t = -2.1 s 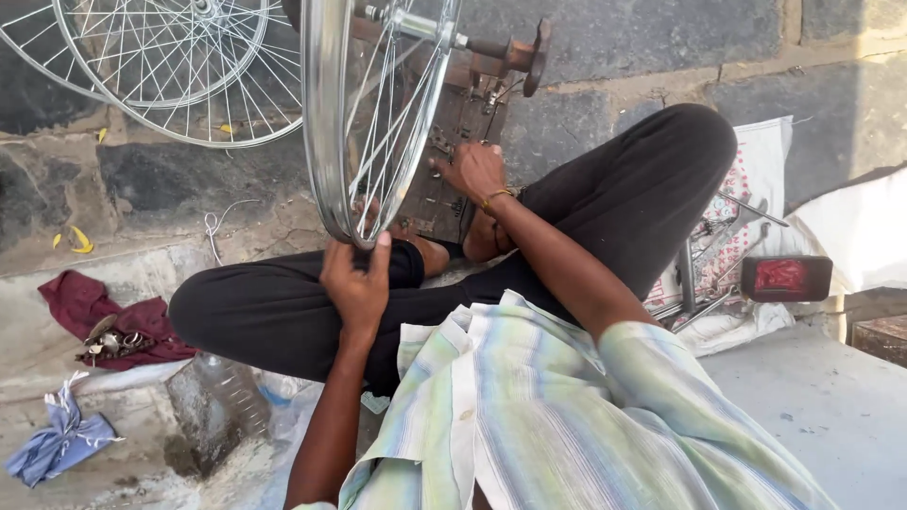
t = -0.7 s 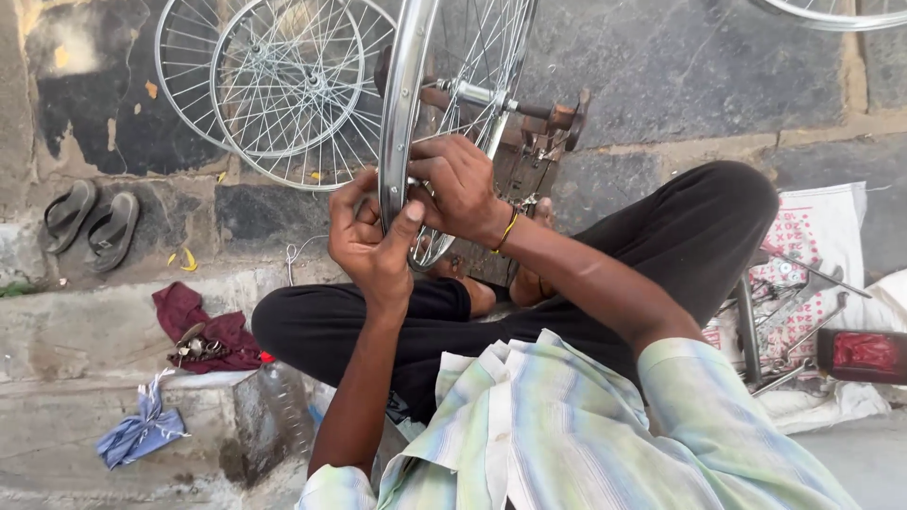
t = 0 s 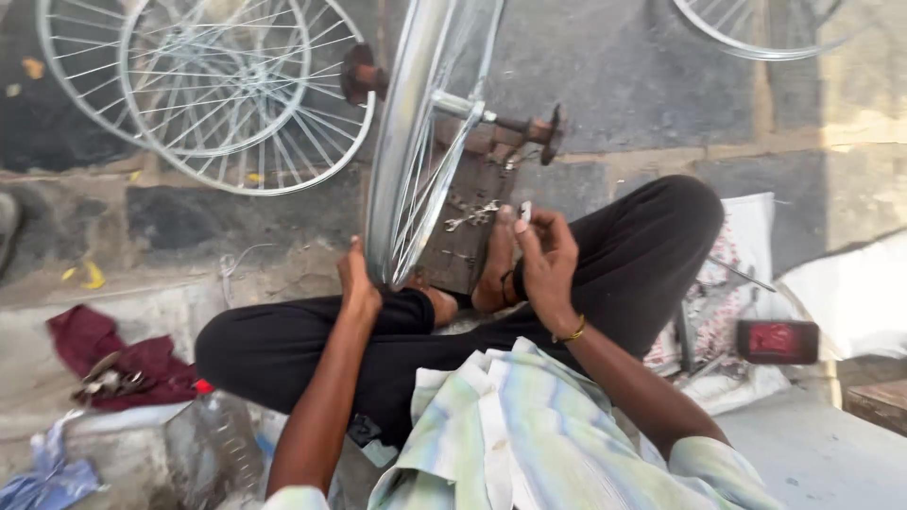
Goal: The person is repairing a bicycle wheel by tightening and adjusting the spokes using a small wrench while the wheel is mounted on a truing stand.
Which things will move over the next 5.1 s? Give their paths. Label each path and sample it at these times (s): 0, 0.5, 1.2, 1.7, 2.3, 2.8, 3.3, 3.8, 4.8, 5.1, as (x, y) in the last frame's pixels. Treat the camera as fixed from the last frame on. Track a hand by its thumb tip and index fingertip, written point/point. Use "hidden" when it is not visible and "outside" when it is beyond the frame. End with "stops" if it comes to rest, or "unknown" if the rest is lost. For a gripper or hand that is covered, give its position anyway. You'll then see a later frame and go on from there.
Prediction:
silver spoked bicycle wheel: (429, 111) (462, 117) (456, 124) (452, 127) (427, 119) (450, 96) (457, 106) (463, 126) (475, 122) (479, 121)
small round metal spoke wrench: (524, 213) (484, 260) (419, 278) (417, 276) (414, 236) (415, 196) (426, 182) (492, 148) (453, 257) (433, 263)
left hand: (352, 218)/(373, 223) (420, 190)/(410, 192) (419, 189)/(412, 199) (424, 188)/(417, 196) (385, 265)/(384, 248) (394, 205)/(391, 193) (364, 194)/(389, 173) (397, 213)/(400, 180) (435, 190)/(418, 212) (438, 190)/(424, 208)
right hand: (517, 221)/(519, 211) (482, 269)/(485, 260) (407, 292)/(421, 276) (406, 277)/(420, 272) (425, 250)/(419, 223) (415, 210)/(407, 185) (417, 204)/(418, 168) (485, 173)/(483, 161) (450, 267)/(456, 261) (430, 273)/(438, 262)

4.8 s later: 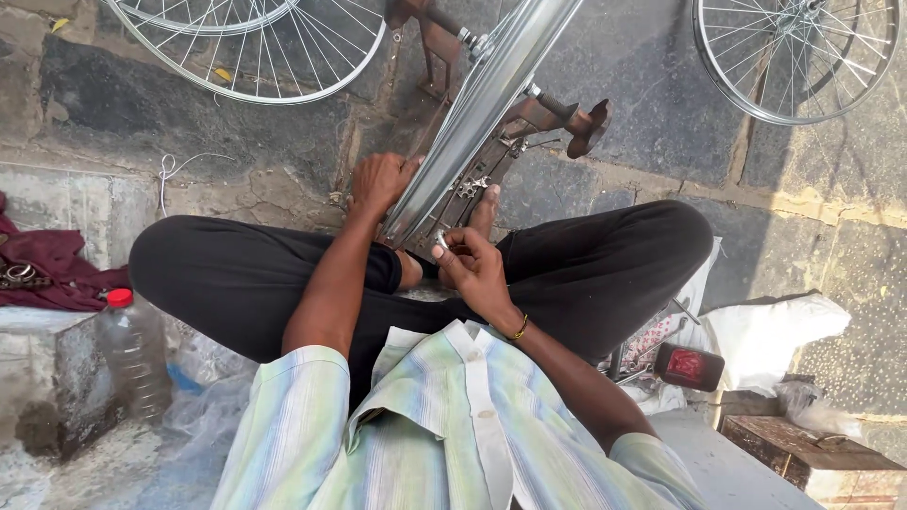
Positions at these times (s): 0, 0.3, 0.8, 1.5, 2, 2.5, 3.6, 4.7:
silver spoked bicycle wheel: (482, 96) (486, 97) (476, 108) (460, 110) (460, 112) (481, 94) (547, 109) (469, 99)
small round metal spoke wrench: (442, 241) (421, 243) (434, 210) (449, 174) (449, 176) (426, 226) (487, 124) (455, 181)
left hand: (425, 159)/(399, 178) (427, 160)/(405, 174) (395, 139)/(385, 133) (413, 251)/(382, 216) (410, 248)/(395, 236) (418, 263)/(386, 216) (495, 199)/(473, 127) (421, 252)/(387, 216)
right hand: (438, 251)/(443, 245) (417, 254)/(426, 243) (449, 191)/(449, 179) (444, 184)/(448, 176) (444, 186)/(447, 178) (430, 242)/(432, 213) (480, 159)/(497, 137) (455, 190)/(456, 182)

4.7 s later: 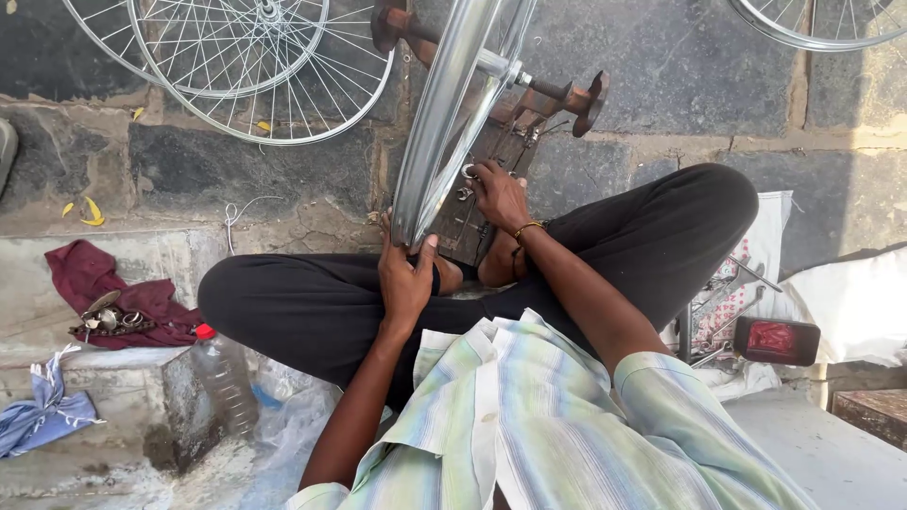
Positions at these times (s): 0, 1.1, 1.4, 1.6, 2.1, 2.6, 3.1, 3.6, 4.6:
silver spoked bicycle wheel: (456, 85) (461, 95) (449, 89) (452, 83) (486, 79) (500, 63) (486, 90) (455, 85) (459, 95)
small round metal spoke wrench: (469, 171) (472, 172) (467, 171) (466, 177) (458, 168) (443, 151) (486, 120) (472, 168) (474, 164)
left hand: (435, 239)/(400, 210) (428, 242)/(405, 231) (428, 238)/(417, 235) (412, 245)/(392, 231) (438, 218)/(404, 171) (449, 190)/(416, 143) (459, 174)/(416, 102) (357, 221)/(375, 214) (438, 236)/(425, 230)
right hand: (470, 180)/(471, 172) (471, 180)/(472, 172) (467, 178)/(469, 171) (470, 190)/(471, 179) (437, 195)/(422, 154) (429, 165)/(439, 139) (484, 143)/(486, 122) (477, 173)/(476, 162) (475, 175)/(474, 165)

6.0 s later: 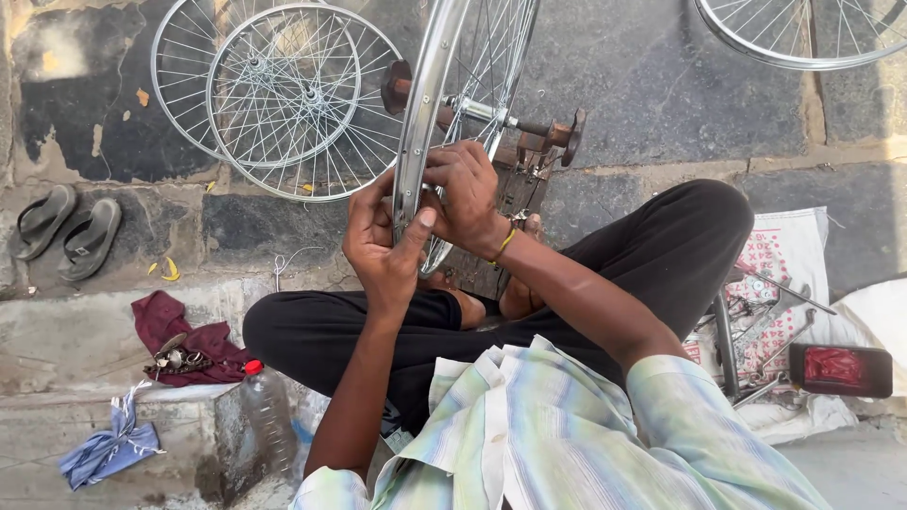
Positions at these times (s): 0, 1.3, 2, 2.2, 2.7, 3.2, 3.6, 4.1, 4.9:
silver spoked bicycle wheel: (458, 108) (454, 149) (453, 146) (443, 138) (460, 117) (459, 114) (452, 122) (484, 150) (473, 154)
small round metal spoke wrench: (432, 188) (479, 219) (480, 219) (473, 224) (472, 200) (471, 165) (469, 127) (493, 268) (441, 287)
left hand: (425, 211)/(398, 179) (441, 278)/(419, 260) (442, 271)/(427, 259) (416, 278)/(394, 260) (434, 223)/(403, 185) (429, 209)/(404, 177) (440, 164)/(394, 104) (445, 223)/(443, 216) (453, 217)/(444, 219)
right hand: (417, 190)/(418, 168) (480, 229)/(481, 219) (481, 229)/(482, 219) (475, 238)/(477, 227) (432, 215)/(414, 163) (421, 193)/(428, 171) (465, 157)/(469, 141) (492, 281)/(498, 274) (444, 302)/(448, 288)

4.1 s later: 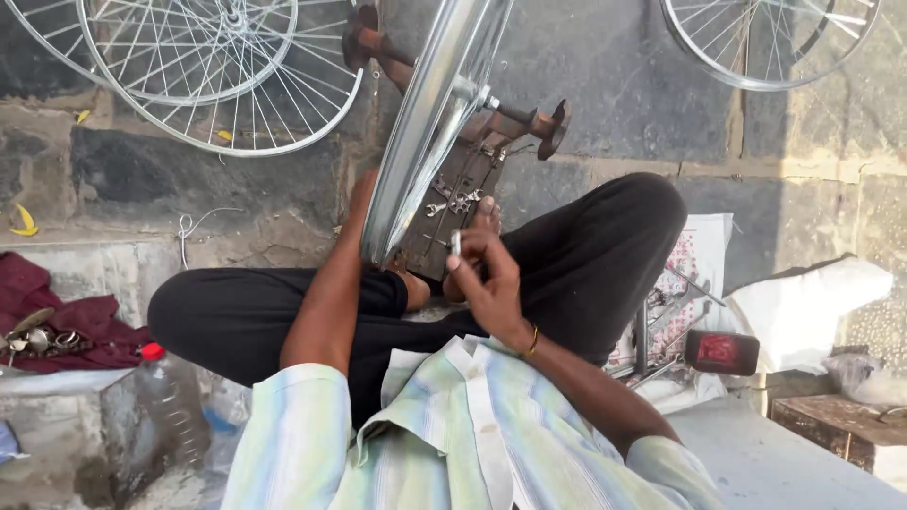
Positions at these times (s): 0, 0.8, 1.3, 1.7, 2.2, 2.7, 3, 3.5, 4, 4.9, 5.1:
silver spoked bicycle wheel: (437, 102) (426, 105) (428, 105) (415, 121) (416, 130) (416, 121) (427, 114) (474, 74) (480, 99) (449, 143) (445, 150)
small round metal spoke wrench: (456, 244) (396, 261) (437, 183) (436, 181) (436, 182) (442, 190) (401, 222) (415, 162) (440, 124) (436, 278) (429, 279)
left hand: (387, 179)/(383, 171) (398, 174)/(387, 175) (396, 173)/(385, 168) (332, 152)/(345, 152) (404, 257)/(381, 239) (381, 267)/(353, 244) (400, 258)/(369, 218) (423, 197)/(384, 158) (450, 178)/(400, 102) (414, 191)/(407, 189) (416, 195)/(406, 192)
right hand: (455, 259)/(461, 251) (399, 278)/(403, 262) (438, 196)/(438, 182) (439, 194)/(438, 184) (437, 195)/(437, 185) (443, 204)/(447, 190) (405, 244)/(403, 216) (403, 176)/(407, 141) (435, 162)/(442, 134) (436, 297)/(445, 281) (426, 300)/(434, 282)

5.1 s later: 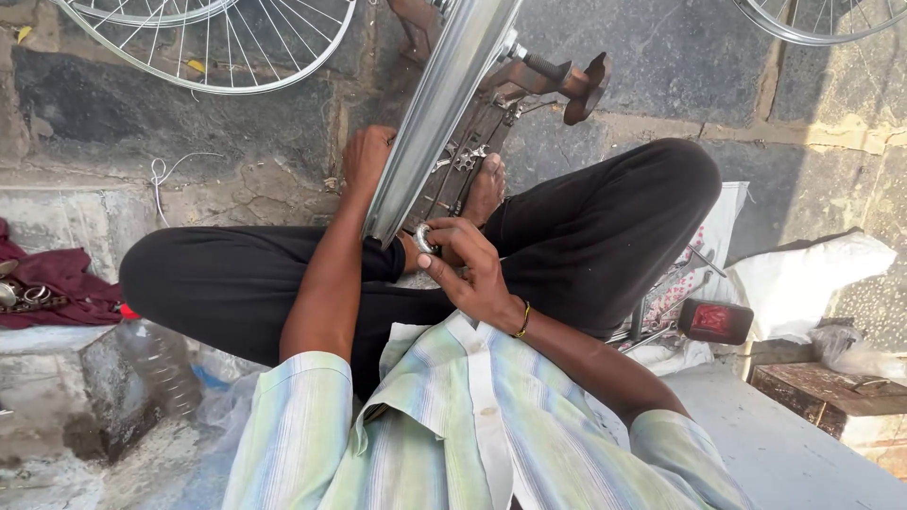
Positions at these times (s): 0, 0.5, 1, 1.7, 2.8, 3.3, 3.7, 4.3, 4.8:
silver spoked bicycle wheel: (445, 88) (441, 81) (423, 80) (478, 20) (463, 88) (466, 114) (463, 111) stops
small round metal spoke wrench: (424, 238) (396, 249) (425, 211) hidden (459, 246) (438, 266) (422, 262) (413, 270) (426, 246)
left hand: (410, 139)/(399, 134) (405, 138)/(391, 152) (392, 161)/(379, 149) (392, 180)/(379, 172) (414, 148)/(406, 156) (425, 150)/(411, 153) (421, 149)/(410, 155) (421, 147)/(408, 154) (410, 160)/(401, 150)
right hand: (421, 261)/(429, 242) (376, 250)/(399, 245) (415, 235)/(426, 216) (409, 194)/(403, 145) (459, 267)/(466, 254) (437, 285)/(443, 270) (419, 284)/(427, 264) (391, 269)/(424, 271) (417, 264)/(419, 239)

